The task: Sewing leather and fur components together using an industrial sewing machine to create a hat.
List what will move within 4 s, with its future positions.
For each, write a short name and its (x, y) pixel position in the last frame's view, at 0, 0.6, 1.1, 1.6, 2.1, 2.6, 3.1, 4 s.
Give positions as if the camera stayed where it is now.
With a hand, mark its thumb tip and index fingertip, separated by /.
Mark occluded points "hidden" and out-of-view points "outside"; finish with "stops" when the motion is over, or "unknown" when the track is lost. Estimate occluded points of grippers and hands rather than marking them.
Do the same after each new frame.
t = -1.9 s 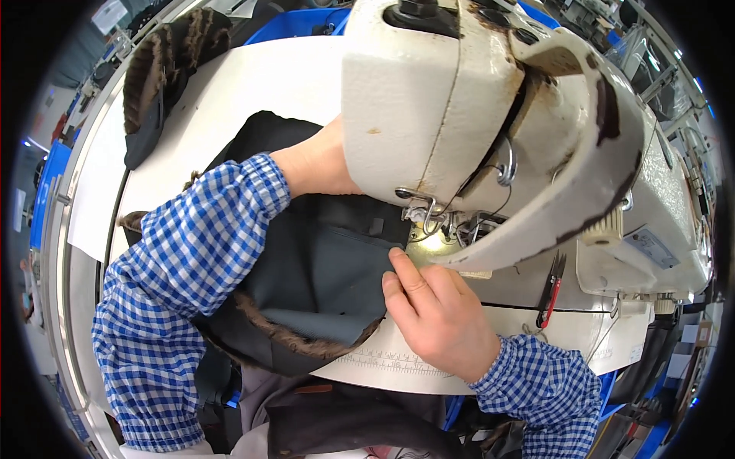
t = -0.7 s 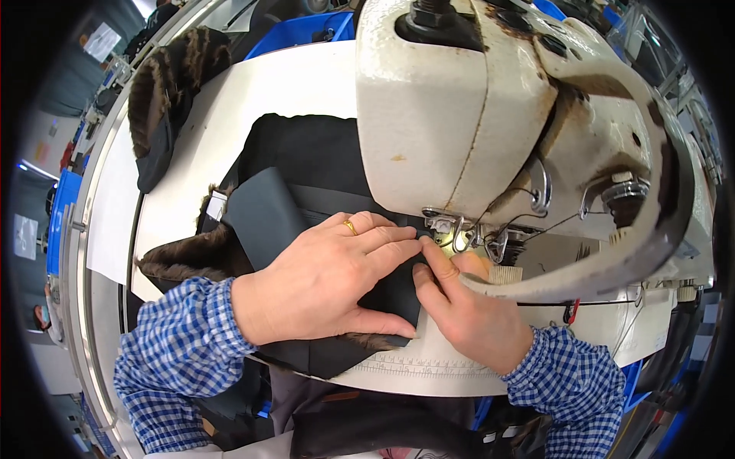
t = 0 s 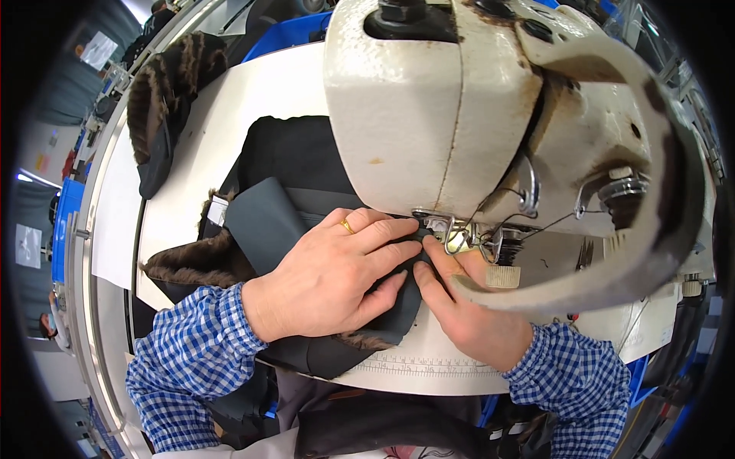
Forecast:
dark hood with brown fur lining: (293, 220) (340, 265) (346, 262) (346, 256) (336, 245) (285, 225) (290, 222) (292, 227)
left hand: (390, 287)/(411, 253) (422, 156)/(420, 139) (439, 170)/(433, 154) (437, 163)/(429, 148) (393, 142)/(383, 104) (399, 280)/(386, 256) (402, 284)/(413, 257) (378, 289)/(403, 258)
right hand: (443, 295)/(423, 266) (449, 289)/(431, 273) (453, 286)/(437, 268) (462, 286)/(443, 258) (441, 299)/(418, 270) (468, 260)/(466, 232) (444, 279)/(437, 254) (522, 242)/(519, 207)

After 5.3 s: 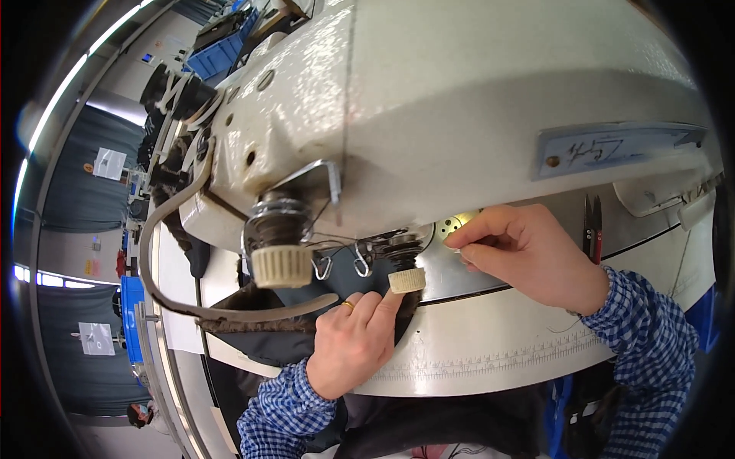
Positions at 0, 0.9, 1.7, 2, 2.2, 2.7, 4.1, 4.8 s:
dark hood with brown fur lining: (287, 308) (315, 263) (314, 262) (289, 290) (288, 264) (283, 279) (293, 286) (288, 288)
left hand: (377, 321)/(401, 279) (421, 315)/(432, 266) (414, 304)/(425, 267) (379, 305)/(393, 267) (370, 316)/(392, 273) (384, 287)/(391, 270) (404, 292)/(424, 254) (399, 292)/(414, 270)
right hand: (469, 258)/(454, 250) (453, 247)/(464, 235) (548, 194)/(537, 174) (436, 323)/(413, 296) (433, 330)/(426, 305) (438, 312)/(441, 287) (444, 329)/(450, 310) (452, 307)/(457, 295)

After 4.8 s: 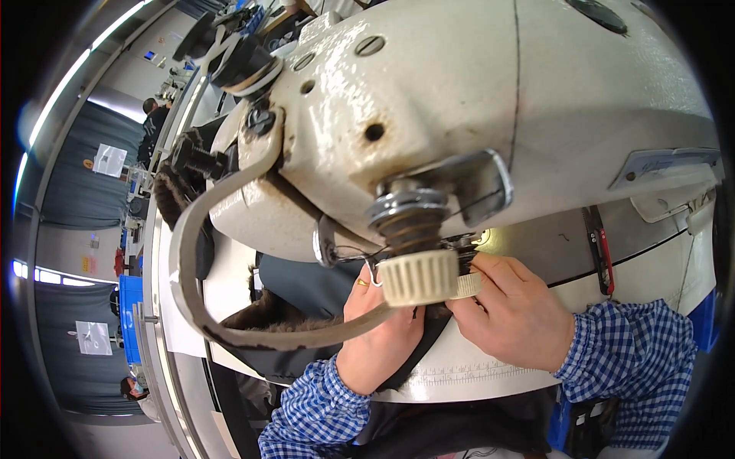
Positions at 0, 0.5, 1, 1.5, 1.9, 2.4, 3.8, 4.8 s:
dark hood with brown fur lining: (301, 293) (277, 316) (289, 308) (281, 312) (301, 306) (308, 284) (315, 268) (299, 294)
left hand: (413, 297)/(430, 275) (405, 292)/(424, 260) (405, 302)/(426, 261) (407, 304)/(433, 258) (401, 309)/(423, 269) (416, 301)/(432, 259) (425, 289)/(427, 251) (403, 285)/(423, 247)
right hand: (467, 312)/(473, 300) (458, 322)/(460, 306) (454, 319)/(454, 302) (457, 331)/(454, 311) (445, 336)/(440, 308) (467, 325)/(461, 300) (471, 311)/(461, 288) (448, 312)/(448, 285)

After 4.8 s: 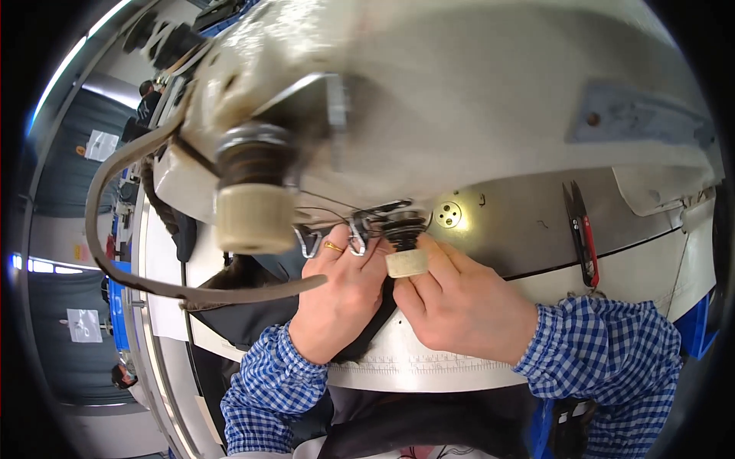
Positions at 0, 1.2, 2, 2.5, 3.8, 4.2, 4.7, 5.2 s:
dark hood with brown fur lining: (270, 275) (269, 272) (300, 260) (312, 264) (299, 264) (292, 392) (319, 408) (315, 421)
left hand: (376, 270)/(396, 232) (386, 269)/(399, 230) (390, 314)/(399, 276) (403, 319)/(405, 282) (340, 324)/(322, 291) (298, 354)/(269, 344) (363, 344)/(357, 304) (343, 370)/(350, 374)
right hand: (419, 300)/(419, 272) (428, 295)/(424, 269) (437, 332)/(421, 309) (454, 317)/(431, 307) (415, 294)/(411, 269) (370, 327)/(338, 295) (369, 439)/(367, 425) (371, 454)/(366, 432)

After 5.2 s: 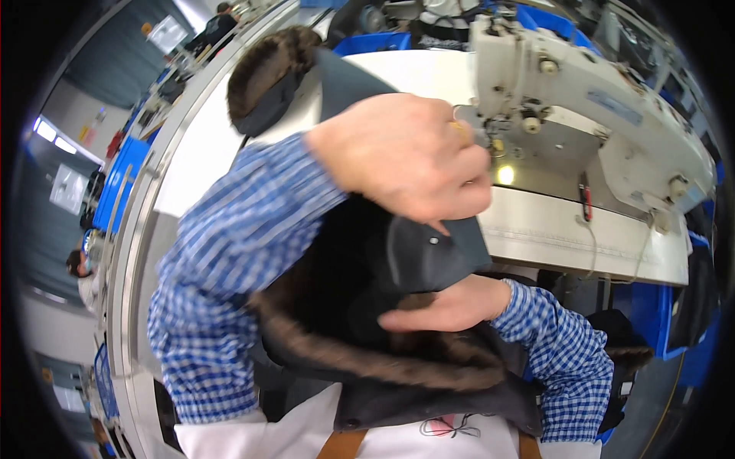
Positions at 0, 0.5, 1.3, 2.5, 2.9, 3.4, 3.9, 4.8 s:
dark hood with brown fur lining: (373, 264) (493, 262) (615, 275) (643, 397) (661, 412) (591, 348) hidden hidden
brown fur lining with black band: (270, 78) (270, 78) (270, 78) (270, 78) (270, 78) (270, 78) (270, 78) (340, 157)
left hand: (445, 191)/(471, 170) (380, 207)/(350, 92) (575, 82)/(579, 63) (494, 272)/(502, 274) (482, 275)/(489, 276) (450, 285)/(457, 283) (446, 265)/(457, 249) (384, 232)/(378, 200)
right hand: (393, 334)/(388, 317) (504, 252)/(512, 197) (621, 334)/(624, 309) unknown

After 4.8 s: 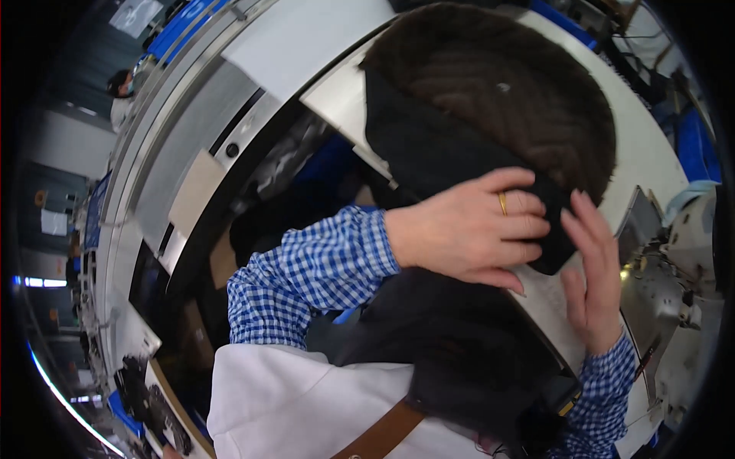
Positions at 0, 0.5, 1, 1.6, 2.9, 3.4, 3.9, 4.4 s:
brown fur lining with black band: (488, 120) (517, 143) (506, 143) (491, 132) (516, 183) (335, 200) (319, 207) (324, 226)
black and grey hood shell: hidden (292, 244) (296, 243) (299, 245) (527, 312) (530, 342) (526, 340) (535, 325)
left hand: (517, 286)/(540, 252) (335, 282)/(330, 270) (331, 284)/(331, 278) (270, 242)/(265, 235) (564, 260)/(604, 223) (579, 303)/(588, 296) (561, 303)/(583, 279) (566, 289)/(588, 264)
right hand: (560, 264)/(566, 217) (561, 236)/(553, 204) (556, 230)/(548, 200) (542, 226)/(537, 198) (533, 372)/(543, 352) (577, 306)/(563, 300) (572, 314)/(572, 293) (595, 319)/(589, 294)

